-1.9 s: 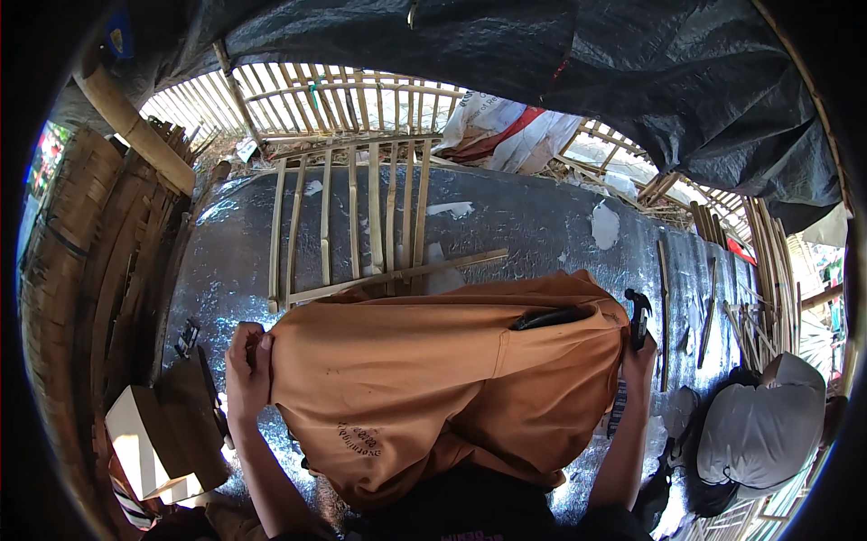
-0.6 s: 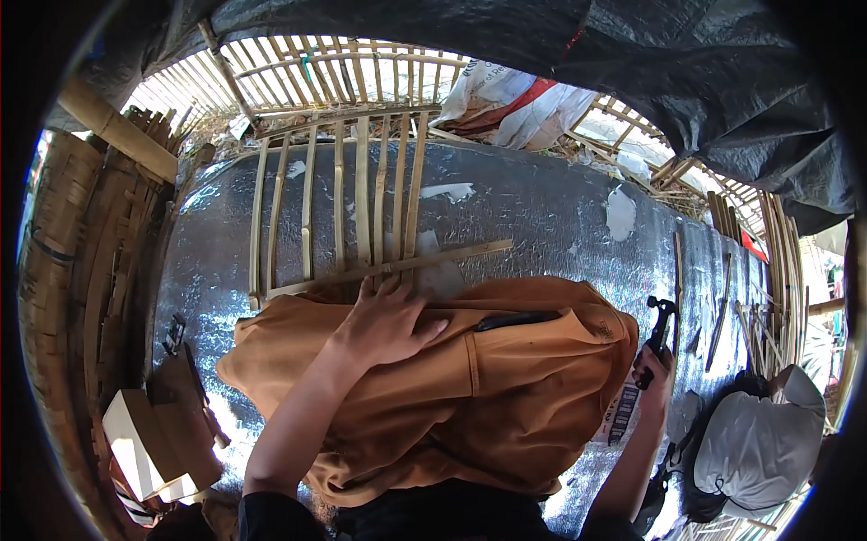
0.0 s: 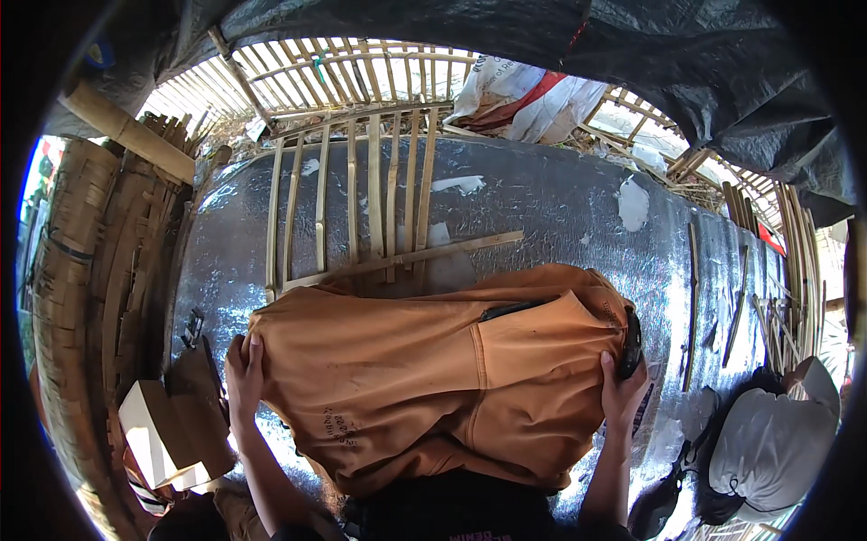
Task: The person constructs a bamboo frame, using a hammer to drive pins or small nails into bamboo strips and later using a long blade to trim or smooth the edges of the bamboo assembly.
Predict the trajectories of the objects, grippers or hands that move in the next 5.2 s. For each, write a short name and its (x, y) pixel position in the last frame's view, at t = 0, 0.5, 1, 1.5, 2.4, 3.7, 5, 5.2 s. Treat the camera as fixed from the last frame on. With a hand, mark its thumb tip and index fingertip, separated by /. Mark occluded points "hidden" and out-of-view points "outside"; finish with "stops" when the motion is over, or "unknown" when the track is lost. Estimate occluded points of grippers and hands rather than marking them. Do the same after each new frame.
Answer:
black claw hammer: (633, 341) (633, 341) (629, 339) (632, 341) (633, 339) (656, 278) (611, 264) (604, 265)
left hand: (251, 338)/(240, 337) (225, 396)/(227, 403) (239, 310)/(229, 282) (324, 295)/(318, 258) (259, 408)/(249, 388) (419, 307)/(425, 266) (231, 407)/(216, 413) (225, 398)/(221, 407)
right hand: (605, 353)/(623, 353) (607, 354)/(624, 344) (603, 351)/(618, 342) (604, 351)/(622, 347) (605, 353)/(623, 348) (648, 295)/(652, 301) (614, 280)/(624, 275) (611, 252)/(624, 236)

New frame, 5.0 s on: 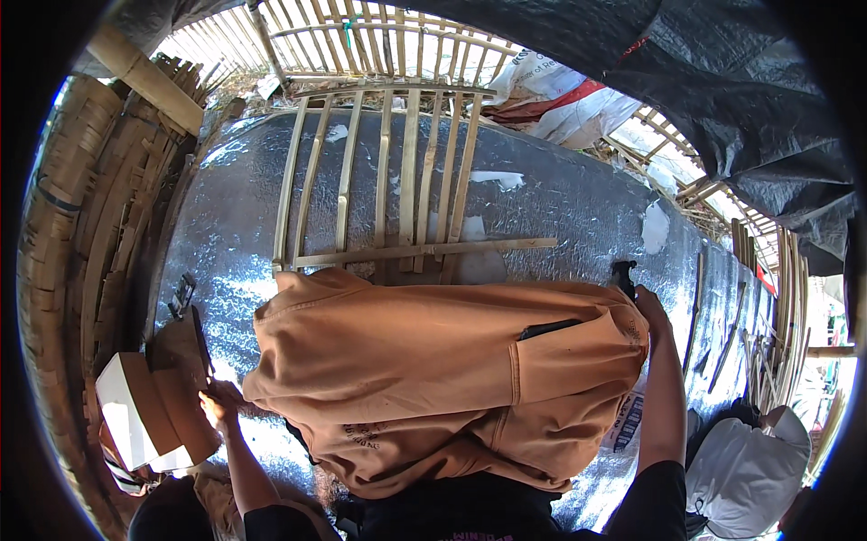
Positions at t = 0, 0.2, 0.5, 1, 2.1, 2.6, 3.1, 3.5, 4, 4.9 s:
long knife with black handle: (205, 354) (195, 348) (178, 222) (482, 192) (493, 211) (496, 209) (506, 163) (523, 154) (593, 171) (616, 230)
left hand: (216, 384)/(199, 390) (212, 376)/(206, 384) (189, 283)/(178, 281) (470, 237)/(441, 222) (471, 242)/(464, 241) (477, 243)/(463, 240) (505, 230)/(488, 216) (515, 251)/(505, 209) (499, 243)/(480, 206) (492, 251)/(480, 216)
right hand: (625, 298)/(634, 294) (630, 272)/(642, 258) (557, 234)/(568, 218) (527, 246)/(531, 236) (539, 225)/(541, 223) (549, 223)/(557, 209) (521, 229)/(526, 202) (510, 226)/(507, 219) (627, 238)/(633, 227) (689, 224)/(683, 211)

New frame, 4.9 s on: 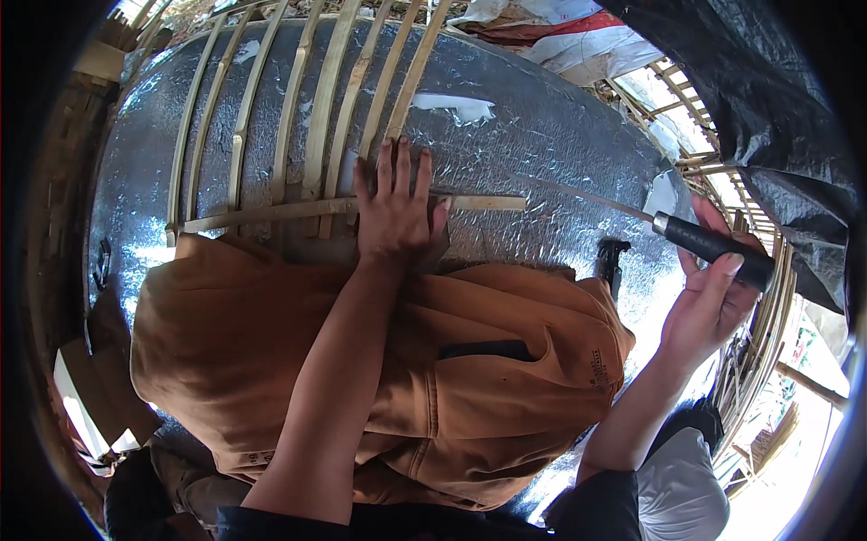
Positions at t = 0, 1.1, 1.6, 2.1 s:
long knife with black handle: (626, 211) (590, 216) stops
right hand: (745, 255)/(734, 225) (679, 219)/(680, 211) stops

